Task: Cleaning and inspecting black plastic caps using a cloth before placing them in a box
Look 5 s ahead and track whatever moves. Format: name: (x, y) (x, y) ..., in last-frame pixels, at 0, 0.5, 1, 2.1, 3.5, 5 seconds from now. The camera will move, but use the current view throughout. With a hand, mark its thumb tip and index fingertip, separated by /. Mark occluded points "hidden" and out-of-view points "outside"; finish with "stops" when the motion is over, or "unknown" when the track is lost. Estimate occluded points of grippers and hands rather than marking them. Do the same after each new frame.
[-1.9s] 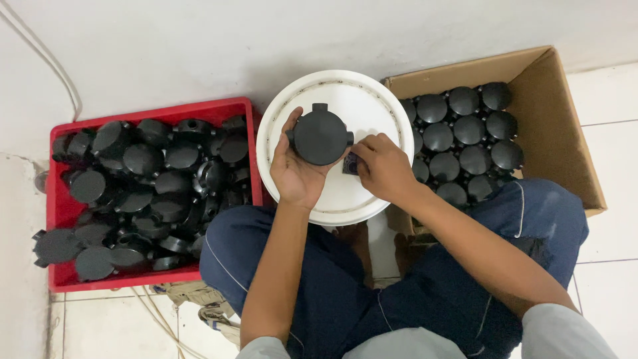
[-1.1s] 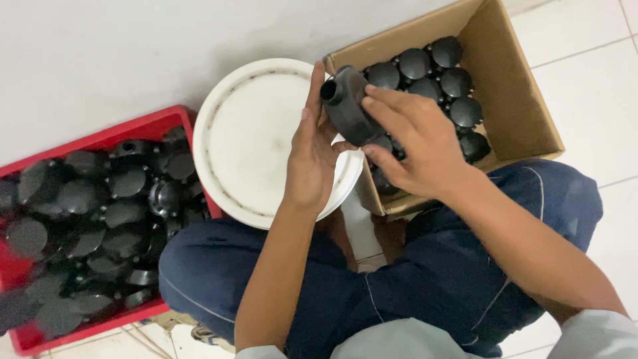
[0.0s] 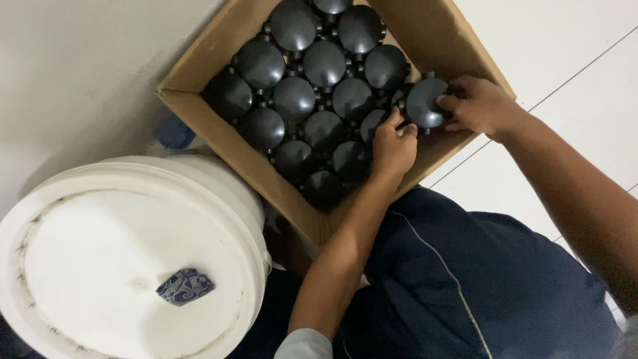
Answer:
black round plastic cap: (428, 103) (420, 98) (412, 95) (413, 134) hidden hidden
black round plastic cap: (70, 288) (70, 288) (70, 288) (70, 288) (70, 288) outside
left hand: (415, 123)/(398, 105) (416, 120)/(413, 106) (417, 122)/(403, 111) (367, 104)/(370, 102) outside outside
right hand: (437, 97)/(441, 90) (423, 98)/(437, 81) (412, 96)/(424, 79) (435, 55)/(443, 56) outside outside

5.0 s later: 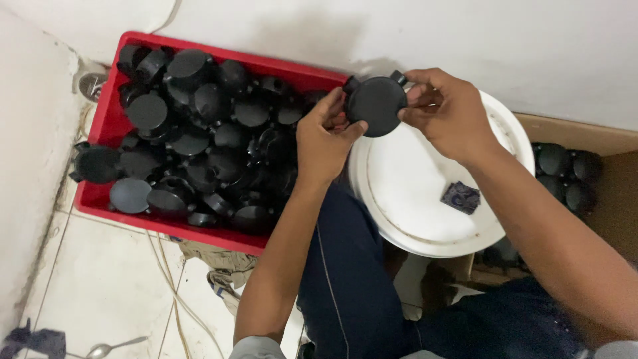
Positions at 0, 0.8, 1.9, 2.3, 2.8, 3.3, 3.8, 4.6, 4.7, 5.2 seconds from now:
black round plastic cap: (377, 106) (464, 170) (459, 170) (459, 170) (459, 170) (459, 170) (455, 170) (469, 190) stops
small blue patterned cloth: (461, 197) (461, 197) (477, 207) (475, 213) (474, 211) (472, 205) (488, 182) (479, 189) (471, 175) (477, 194)
left hand: (364, 125)/(342, 89) (430, 183)/(453, 156) (481, 201)/(489, 196) (474, 200)/(478, 200) (480, 214)/(482, 200) (476, 207)/(475, 205) (452, 206)/(441, 143) (456, 227)/(457, 144) (453, 226)/(456, 143) (453, 227)/(454, 140)
right hand: (403, 115)/(404, 80) (481, 175)/(481, 171) (489, 212)/(492, 200) (500, 222)/(504, 215) (488, 213)/(496, 202) (485, 205)/(482, 204) (499, 186)/(499, 186) (501, 208)/(490, 192) (493, 192)/(484, 177) (493, 213)/(483, 198)

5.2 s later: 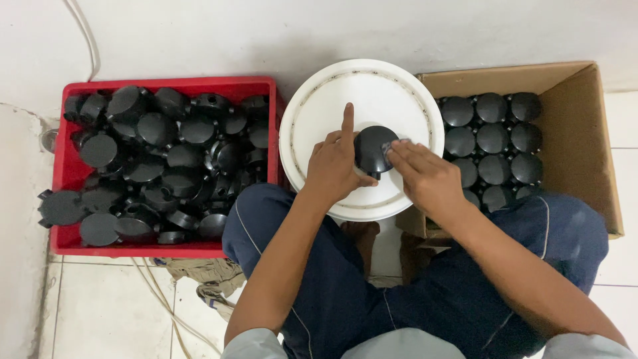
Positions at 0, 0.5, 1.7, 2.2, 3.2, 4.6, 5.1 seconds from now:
small blue patterned cloth: (391, 152) (374, 155) (377, 153) (379, 148) (383, 140) hidden (389, 149)
right hand: (400, 164)/(388, 154) (373, 173)/(366, 167) (379, 174)/(367, 169) (369, 157)/(358, 151) (397, 157)/(382, 145) (385, 144)/(375, 134) (398, 164)/(386, 156)

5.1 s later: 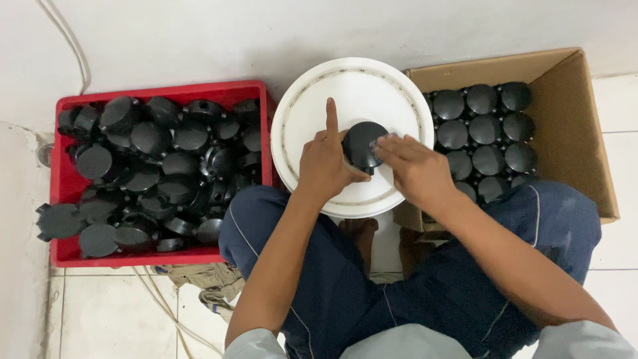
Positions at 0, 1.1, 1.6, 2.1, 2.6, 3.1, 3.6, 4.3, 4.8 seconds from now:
black round plastic cap: (365, 145) (367, 143) (360, 145) (363, 146) (367, 144) (375, 142) (377, 149) (370, 146) (373, 143)
small blue patterned cloth: (379, 146) (354, 156) (363, 126) (368, 131) (380, 155) (412, 137) (412, 135) (385, 135) (397, 132)
left hand: (366, 180)/(328, 104) (361, 168)/(327, 102) (365, 180)/(329, 103) (365, 179)/(331, 103) (365, 181)/(336, 103) (376, 155)/(366, 129) (375, 165)/(373, 131) (379, 159)/(370, 138) (378, 158)/(367, 136)
right hand: (388, 160)/(376, 153) (368, 169)/(355, 164) (360, 147)/(349, 143) (381, 139)/(368, 131) (386, 174)/(374, 172) (426, 137)/(419, 123) (417, 139)/(412, 126) (400, 143)/(387, 134) (409, 139)/(399, 129)

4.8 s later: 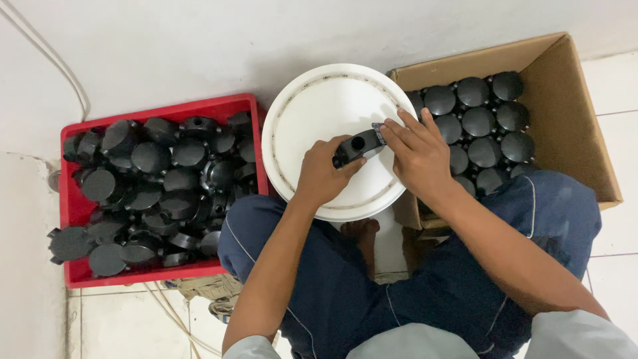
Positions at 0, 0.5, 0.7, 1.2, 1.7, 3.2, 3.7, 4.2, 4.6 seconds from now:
small blue patterned cloth: (380, 133) (385, 127) (375, 132) (377, 129) (382, 145) (385, 120) (392, 118) (385, 119) (400, 133)
left hand: (364, 160)/(352, 139) (358, 157)/(349, 129) (360, 157)/(355, 125) (358, 159)/(350, 128) (356, 159)/(343, 132) (359, 151)/(335, 120) (370, 173)/(348, 107) (373, 167)/(358, 133) (373, 160)/(361, 134)
right hand: (392, 138)/(381, 130) (396, 133)/(385, 121) (393, 139)/(378, 128) (387, 140)/(379, 125) (385, 145)/(374, 135) (401, 124)/(389, 108) (409, 122)/(398, 109) (394, 121)/(392, 113) (398, 125)/(407, 115)

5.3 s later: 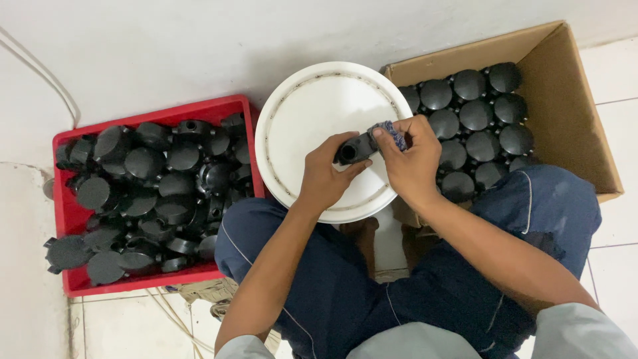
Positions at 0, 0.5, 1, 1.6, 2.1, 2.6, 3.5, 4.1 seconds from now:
black round plastic cap: (357, 149) (357, 142) (347, 138) (350, 145) (342, 137) (353, 140) (360, 141) (342, 141)
small blue patterned cloth: (389, 136) (380, 148) (375, 154) (360, 159) (372, 153) (405, 123) (410, 139) (397, 143)
left hand: (369, 163)/(356, 136) (364, 157)/(352, 129) (354, 150)/(340, 132) (348, 155)/(346, 137) (351, 142)/(347, 132) (361, 157)/(347, 128) (357, 149)/(364, 139) (357, 152)/(323, 125)
right hand: (379, 127)/(393, 134) (369, 142)/(383, 146) (364, 152)/(378, 152) (369, 164)/(359, 153) (377, 153)/(367, 151) (405, 127)/(397, 111) (409, 130)/(408, 139) (402, 139)/(386, 138)

